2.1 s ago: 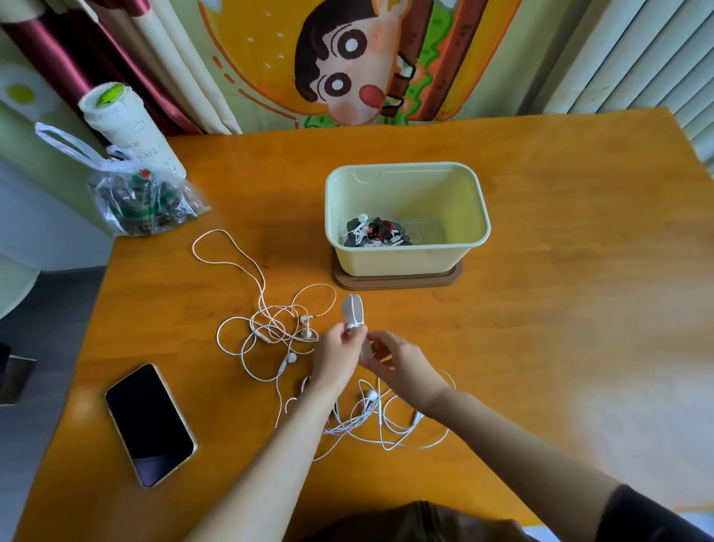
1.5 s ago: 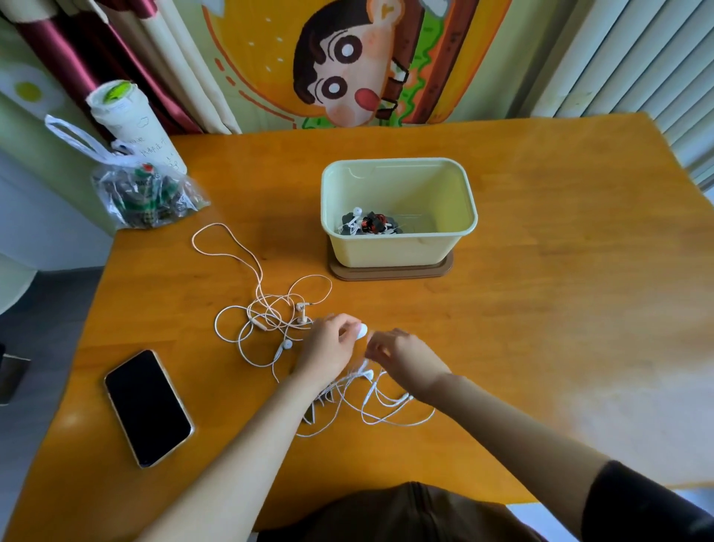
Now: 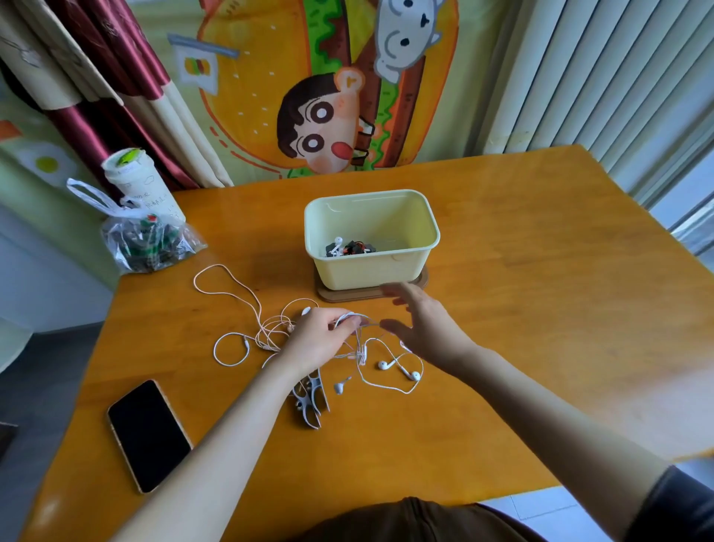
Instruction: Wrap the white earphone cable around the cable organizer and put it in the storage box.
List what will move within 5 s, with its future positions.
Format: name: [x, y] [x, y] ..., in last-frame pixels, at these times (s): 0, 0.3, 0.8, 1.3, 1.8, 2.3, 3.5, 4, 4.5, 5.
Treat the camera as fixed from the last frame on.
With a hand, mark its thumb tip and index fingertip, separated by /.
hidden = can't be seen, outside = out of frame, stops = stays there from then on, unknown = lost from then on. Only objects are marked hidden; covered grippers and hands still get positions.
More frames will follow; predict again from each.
white wired earphones: [359, 355] [360, 356] [397, 344] [386, 351] [368, 360] [368, 360] [380, 352] [381, 355] [344, 356] [351, 363]
white wired earphones: [393, 367] [390, 375] [405, 363] [428, 355] [402, 372] [402, 368] [403, 367] [388, 374] [361, 333] [364, 360]
left hand: [359, 315]/[371, 320] [359, 325]/[363, 330] [390, 325]/[393, 306] [363, 340]/[359, 343] [352, 330]/[357, 337] [342, 329]/[351, 321] [357, 285]/[363, 288] [377, 284]/[361, 266] [356, 317]/[366, 335] [362, 315]/[361, 307]
right hand: [379, 322]/[379, 291] [381, 317]/[378, 326] [401, 291]/[399, 303] [457, 276]/[449, 284] [404, 329]/[397, 300] [385, 325]/[379, 325] [390, 286]/[382, 271] [379, 251]/[381, 267] [452, 255]/[454, 253] [381, 307]/[378, 320]

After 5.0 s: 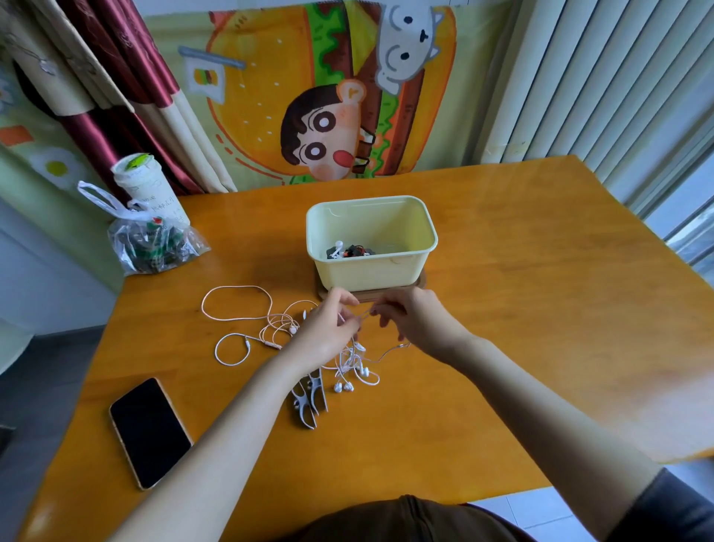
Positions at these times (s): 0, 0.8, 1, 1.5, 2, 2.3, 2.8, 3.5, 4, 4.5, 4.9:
white wired earphones: [350, 360] [358, 361] [363, 362] [353, 364] [357, 377] [363, 391] [333, 373] [335, 367] [338, 367] [334, 345] [365, 327]
white wired earphones: [363, 358] [389, 344] [391, 344] [400, 350] [413, 358] [415, 349] [417, 342] [386, 351] [385, 354] [378, 373] [428, 341]
left hand: [361, 313]/[360, 305] [381, 324]/[375, 291] [387, 304]/[395, 312] [372, 323]/[379, 340] [372, 344]/[372, 353] [362, 342]/[371, 347] [330, 356]/[328, 339] [305, 332]/[318, 339] [371, 300]/[384, 322] [313, 280]/[327, 296] [374, 280]/[369, 249]
right hand: [380, 305]/[376, 318] [399, 280]/[393, 292] [409, 271]/[405, 281] [418, 323]/[416, 284] [402, 305]/[396, 321] [422, 286]/[412, 302] [424, 281]/[413, 296] [417, 319]/[423, 338] [404, 319]/[417, 334] [433, 328]/[436, 340] [436, 242]/[443, 253]

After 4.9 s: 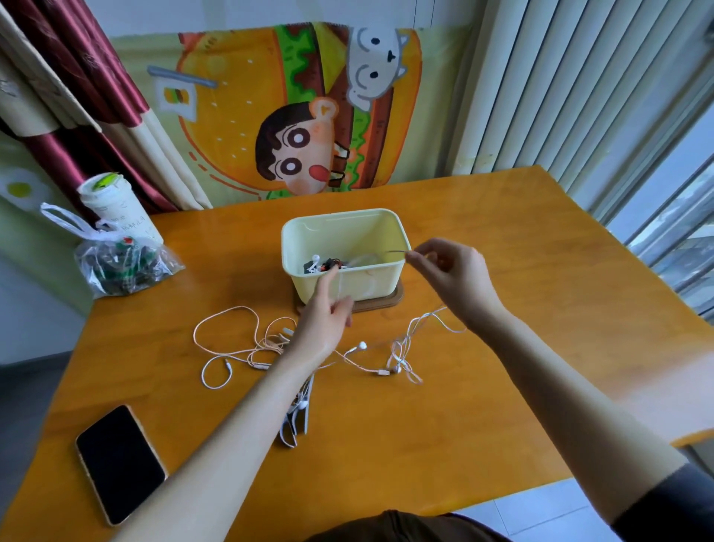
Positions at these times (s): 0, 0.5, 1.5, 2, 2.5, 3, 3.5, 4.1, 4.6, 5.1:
white wired earphones: [340, 341] [345, 348] [359, 351] [343, 352] [363, 352] [347, 338] [349, 336] [382, 350] [431, 418] [446, 391]
white wired earphones: [402, 352] [394, 357] [392, 344] [402, 350] [415, 329] [421, 359] [450, 326] stops
left hand: [348, 293]/[343, 263] [360, 285]/[375, 292] [385, 300]/[394, 307] [320, 290]/[322, 297] [361, 297]/[353, 266] [313, 289]/[324, 293] [318, 295]/[327, 299] [357, 356]/[369, 344] [381, 338]/[395, 350] [362, 340]/[370, 329]
right hand: [405, 254]/[413, 265] [378, 318]/[380, 333] [385, 301]/[384, 309] [418, 335]/[426, 347] [411, 240]/[415, 247] [426, 309]/[430, 326] [423, 249]/[425, 261] [457, 331]/[452, 344] [383, 354]/[378, 319] [469, 327]/[458, 339]

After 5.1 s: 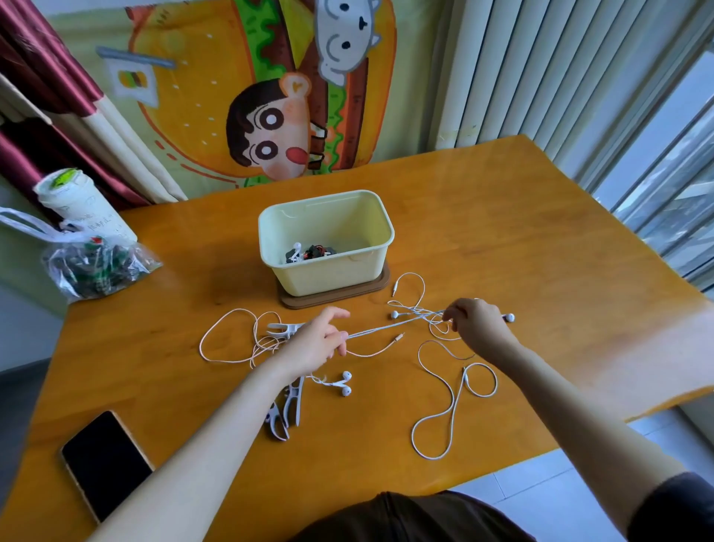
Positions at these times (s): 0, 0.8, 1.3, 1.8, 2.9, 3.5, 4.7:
white clip-shaped cable organizer: [287, 331] [287, 331] [287, 331] [287, 331] [287, 317] [315, 320] [341, 314]
white wired earphones: [435, 374] [420, 376] [428, 373] [399, 371] [406, 386] [407, 383] [397, 388]
left hand: [347, 329]/[355, 318] [368, 327]/[369, 334] [345, 344]/[355, 346] [353, 297]/[347, 299] [288, 323]/[282, 318] [313, 320]/[327, 323] [347, 317]/[353, 319]
right hand: [456, 308]/[446, 321] [390, 316]/[386, 327] [434, 324]/[431, 329] [355, 301]/[353, 305] [369, 325]/[370, 331] [375, 314]/[369, 320] [354, 314]/[353, 311]

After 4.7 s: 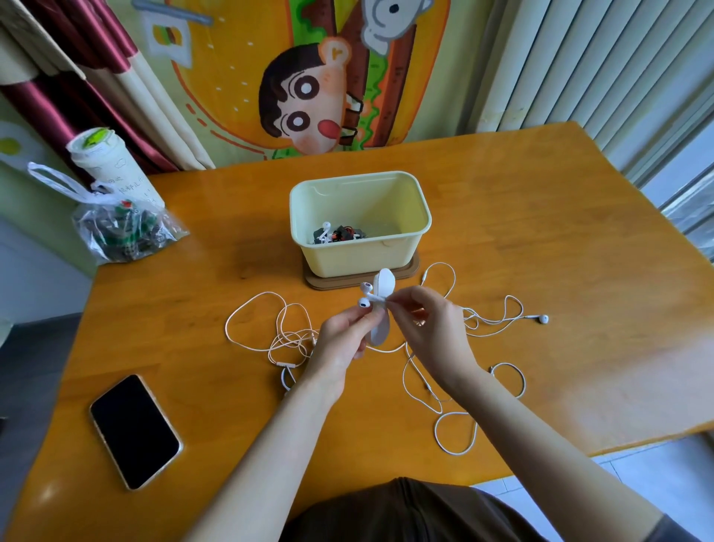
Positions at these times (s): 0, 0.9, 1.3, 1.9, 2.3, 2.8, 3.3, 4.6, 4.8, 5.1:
white clip-shaped cable organizer: [380, 305] [385, 313] [378, 315] [382, 314] [382, 317] [384, 319] [389, 317] [371, 302] stops
left hand: [380, 307]/[387, 309] [390, 315]/[389, 325] [371, 300]/[379, 321] [366, 305]/[380, 305] [363, 306]/[376, 310] [367, 304]/[356, 299] [391, 320]/[388, 307] [369, 307]/[374, 292] [368, 307]/[373, 289] [360, 308]/[365, 287]
right hand: [389, 305]/[388, 302] [390, 318]/[395, 309] [380, 314]/[388, 305] [382, 314]/[379, 321] [385, 315]/[377, 320] [385, 319]/[378, 321] [389, 318]/[386, 317] [396, 300]/[398, 311] [389, 307]/[386, 321] [377, 324]/[374, 339]

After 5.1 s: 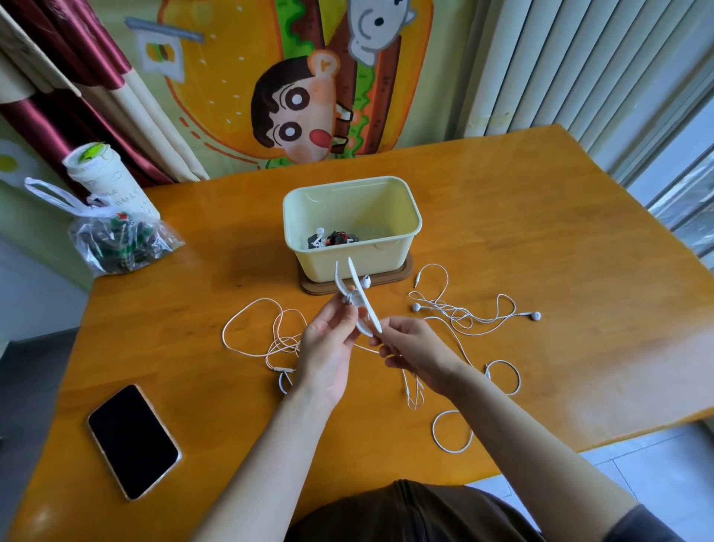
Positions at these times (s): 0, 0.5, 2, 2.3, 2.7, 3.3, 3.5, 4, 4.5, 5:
white clip-shaped cable organizer: [358, 297] [351, 294] [362, 270] [359, 279] [354, 278] [352, 286] [360, 297] [375, 281] [345, 272] [352, 306]
white wired earphones: [422, 382] [416, 377] [399, 347] [402, 361] [401, 364] [415, 356] [422, 360] [429, 355] [395, 354] [400, 378]
left hand: [353, 306]/[358, 286] [345, 304]/[343, 281] [361, 282]/[363, 257] [358, 287]/[370, 261] [351, 287]/[355, 261] [339, 296]/[336, 269] [352, 306]/[356, 281] [375, 294]/[373, 260] [347, 282]/[340, 258] [337, 317]/[342, 292]
right hand: [370, 322]/[367, 336] [364, 315]/[354, 329] [375, 278]/[363, 291] [371, 289]/[364, 306] [374, 296]/[369, 315] [368, 299]/[362, 314] [385, 282]/[390, 286] [390, 277]/[389, 295] [364, 306]/[360, 329] [380, 309]/[370, 325]

